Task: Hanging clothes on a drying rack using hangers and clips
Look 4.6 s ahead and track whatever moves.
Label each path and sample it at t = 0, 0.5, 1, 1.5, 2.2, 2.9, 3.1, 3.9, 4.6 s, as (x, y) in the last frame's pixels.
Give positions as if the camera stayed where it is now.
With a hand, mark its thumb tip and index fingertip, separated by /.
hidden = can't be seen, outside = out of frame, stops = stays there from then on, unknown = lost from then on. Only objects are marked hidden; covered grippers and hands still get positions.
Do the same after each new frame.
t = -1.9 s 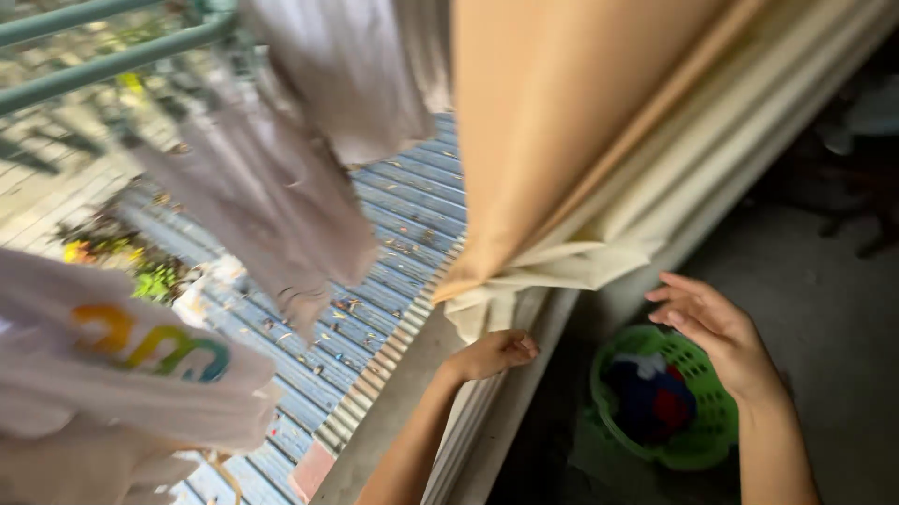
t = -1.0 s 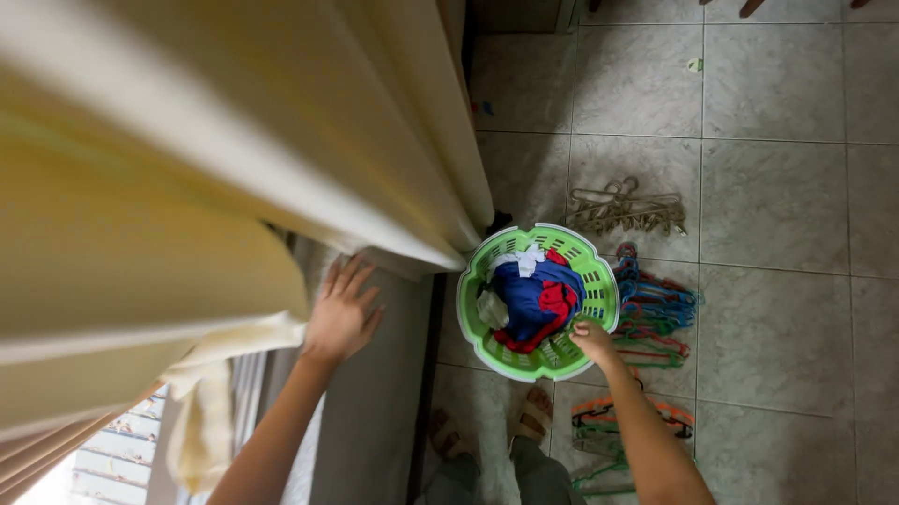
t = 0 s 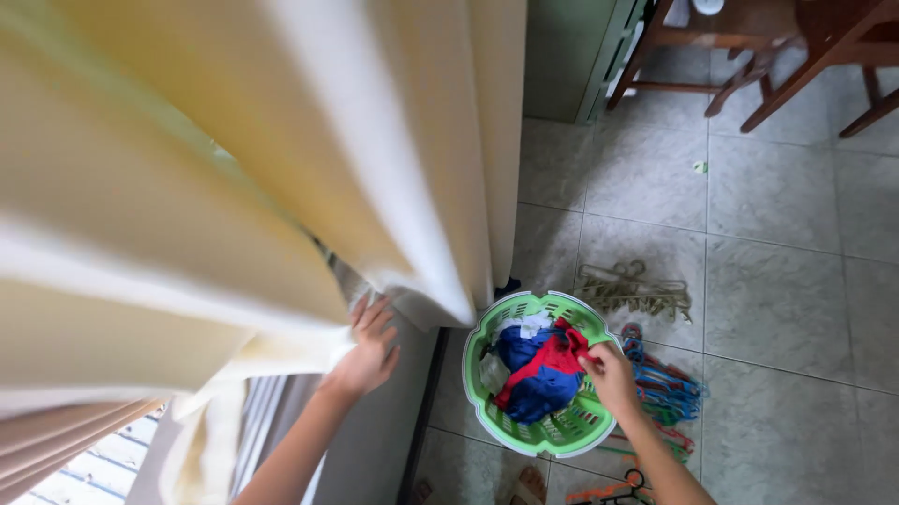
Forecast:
small red pants: (553, 358) (554, 464) hidden hidden hidden hidden hidden hidden hidden
left hand: (398, 346)/(393, 341) (497, 406)/(489, 377) unknown
right hand: (580, 356)/(590, 364) (627, 380)/(649, 366) unknown

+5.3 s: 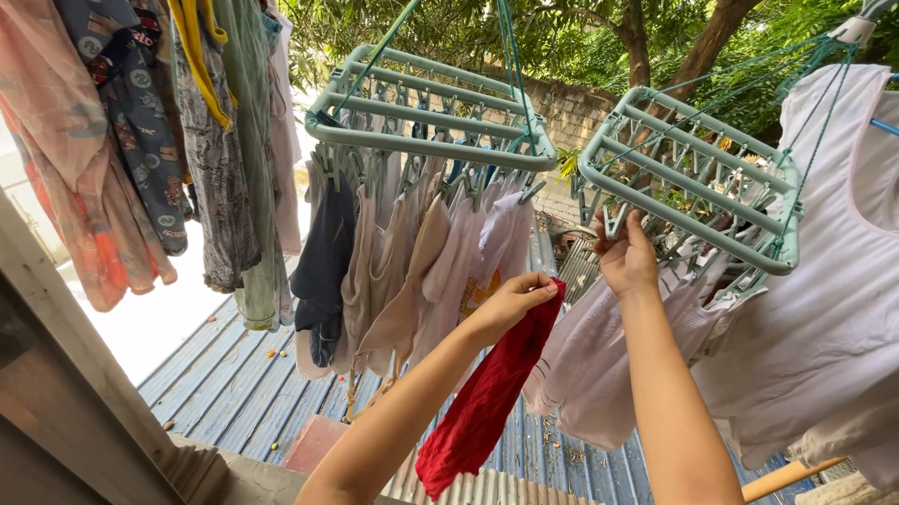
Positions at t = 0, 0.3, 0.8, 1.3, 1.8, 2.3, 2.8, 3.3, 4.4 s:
small red pants: (492, 386) (518, 378) (552, 351) (555, 355) (536, 374) (540, 356) (553, 396) (574, 398) outside
green clip drying rack: (691, 175) (700, 175) (691, 169) (699, 172) (687, 168) (680, 172) (678, 174) (671, 170) (712, 196)
left hand: (556, 292)/(557, 298) (581, 288)/(582, 295) (610, 265)/(608, 272) (594, 276)/(603, 249) (529, 335)/(541, 320) (518, 362)/(523, 353) (600, 350)/(598, 342) (629, 307)/(629, 303) (593, 390)/(592, 348)
right hand: (640, 212)/(621, 216) (633, 212)/(616, 212) (639, 222)/(635, 218) (654, 237)/(645, 226) (586, 267)/(608, 234) (597, 261)/(606, 250) (624, 248)/(637, 253) (657, 251)/(665, 266) (655, 485)/(696, 444)

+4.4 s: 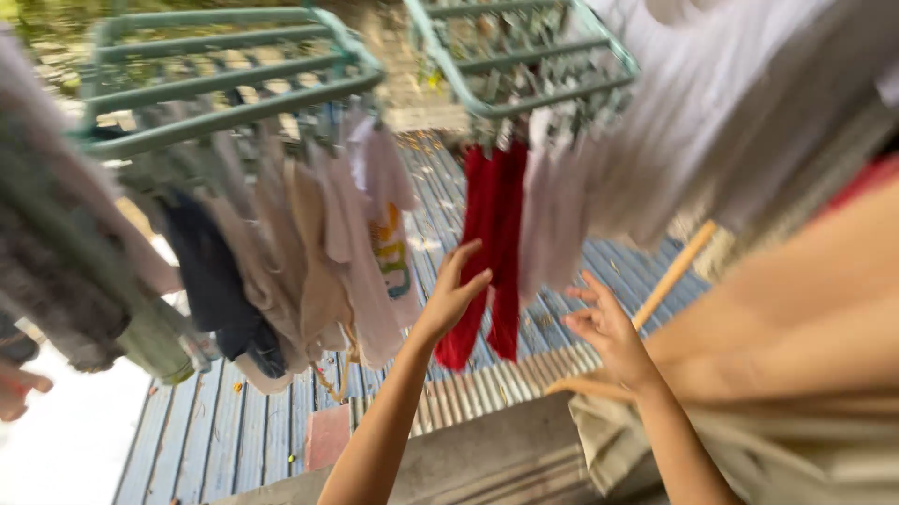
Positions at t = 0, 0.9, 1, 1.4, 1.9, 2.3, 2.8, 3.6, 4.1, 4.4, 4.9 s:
left hand: (494, 273)/(482, 238) outside outside outside outside outside outside outside outside outside outside
right hand: (570, 321)/(589, 274) outside outside outside outside outside outside outside outside outside outside

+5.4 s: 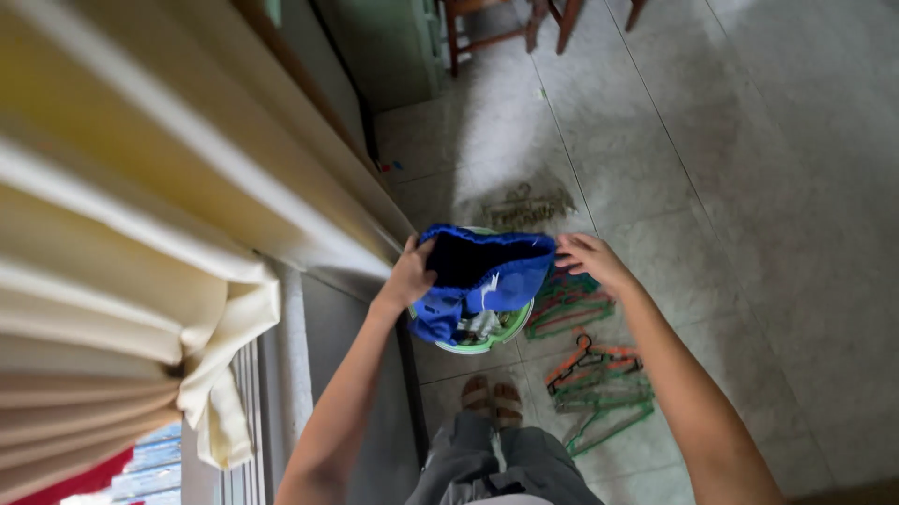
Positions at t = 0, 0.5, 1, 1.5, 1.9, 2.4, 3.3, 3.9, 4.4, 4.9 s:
blue drawstring pants: (478, 281) (482, 274) (491, 278) (485, 274) (489, 261) (440, 258) (398, 340) (418, 373) (410, 467) outside
blue plastic hanger: hidden hidden (570, 262) (565, 260) (594, 222) (554, 236) (539, 159) (387, 253) (327, 338) outside
left hand: (433, 275)/(434, 240) (496, 285)/(496, 271) (540, 291)/(530, 271) (534, 287)/(522, 267) (528, 261)/(523, 264) (416, 225)/(424, 203) (363, 250)/(354, 252) (305, 341)/(285, 361) outside/(202, 496) outside
right hand: (560, 238)/(559, 238) (611, 322)/(608, 315) (579, 284)/(576, 281) (569, 268)/(568, 264) (616, 242)/(619, 240) (594, 251)/(587, 239) (479, 271)/(449, 216) (575, 196)/(510, 193) (515, 316)/(469, 290) outside

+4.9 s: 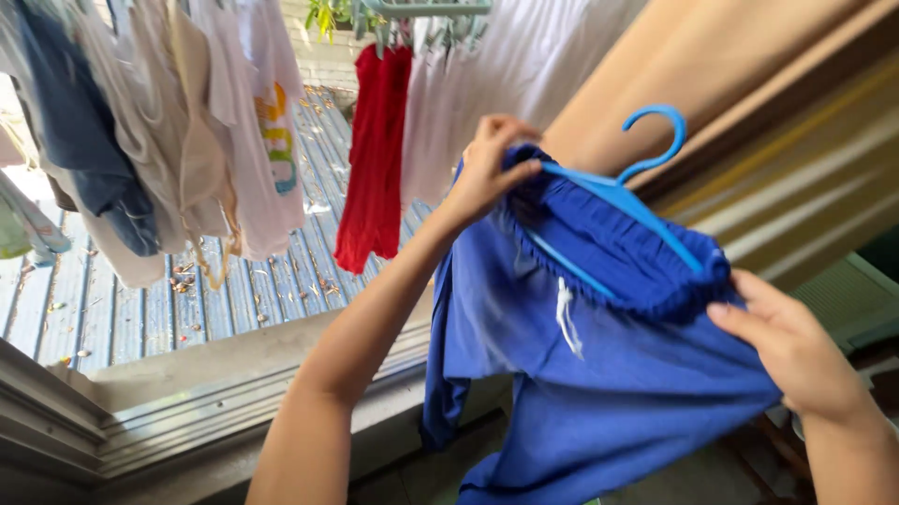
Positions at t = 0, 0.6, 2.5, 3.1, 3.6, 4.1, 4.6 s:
blue drawstring pants: (590, 337) (594, 124) hidden hidden (635, 71) (657, 65) (654, 66)
blue plastic hanger: (618, 196) outside hidden hidden outside outside outside
bunch of white tops on hangers: (541, 63) (541, 63) (541, 63) (541, 63) (541, 63) (542, 6) (540, 16)
left hand: (541, 166)/(540, 138) (486, 148)/(462, 132) (483, 187)/(482, 188) (491, 201)/(490, 202) (484, 214)/(498, 210) (586, 127)/(596, 113) (579, 86)/(580, 77)
right hand: (712, 310)/(688, 274) (736, 0)/outside unknown

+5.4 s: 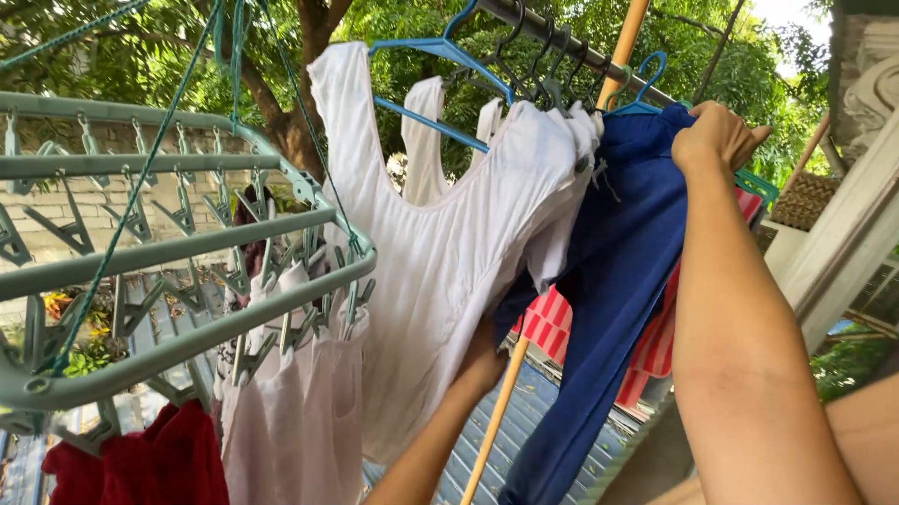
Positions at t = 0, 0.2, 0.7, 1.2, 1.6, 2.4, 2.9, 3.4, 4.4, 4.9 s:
blue drawstring pants: (618, 267) (612, 254) (575, 270) (573, 355) (573, 355) hidden hidden hidden hidden hidden
blue plastic hanger: (639, 104) (625, 97) (595, 101) (594, 102) hidden hidden hidden hidden hidden hidden
bunch of white tops on hangers: (449, 252) (454, 249) (475, 239) (501, 263) stops
left hand: (509, 350)/(496, 306) (517, 358)/(505, 311) (526, 365)/(526, 319) (518, 502)/(520, 466) outside outside outside outside outside outside
right hand: (700, 138)/(689, 115) (677, 128)/(670, 112) (632, 151)/(621, 141) (636, 177)/(644, 180) (502, 288)/(545, 279) outside outside outside unknown

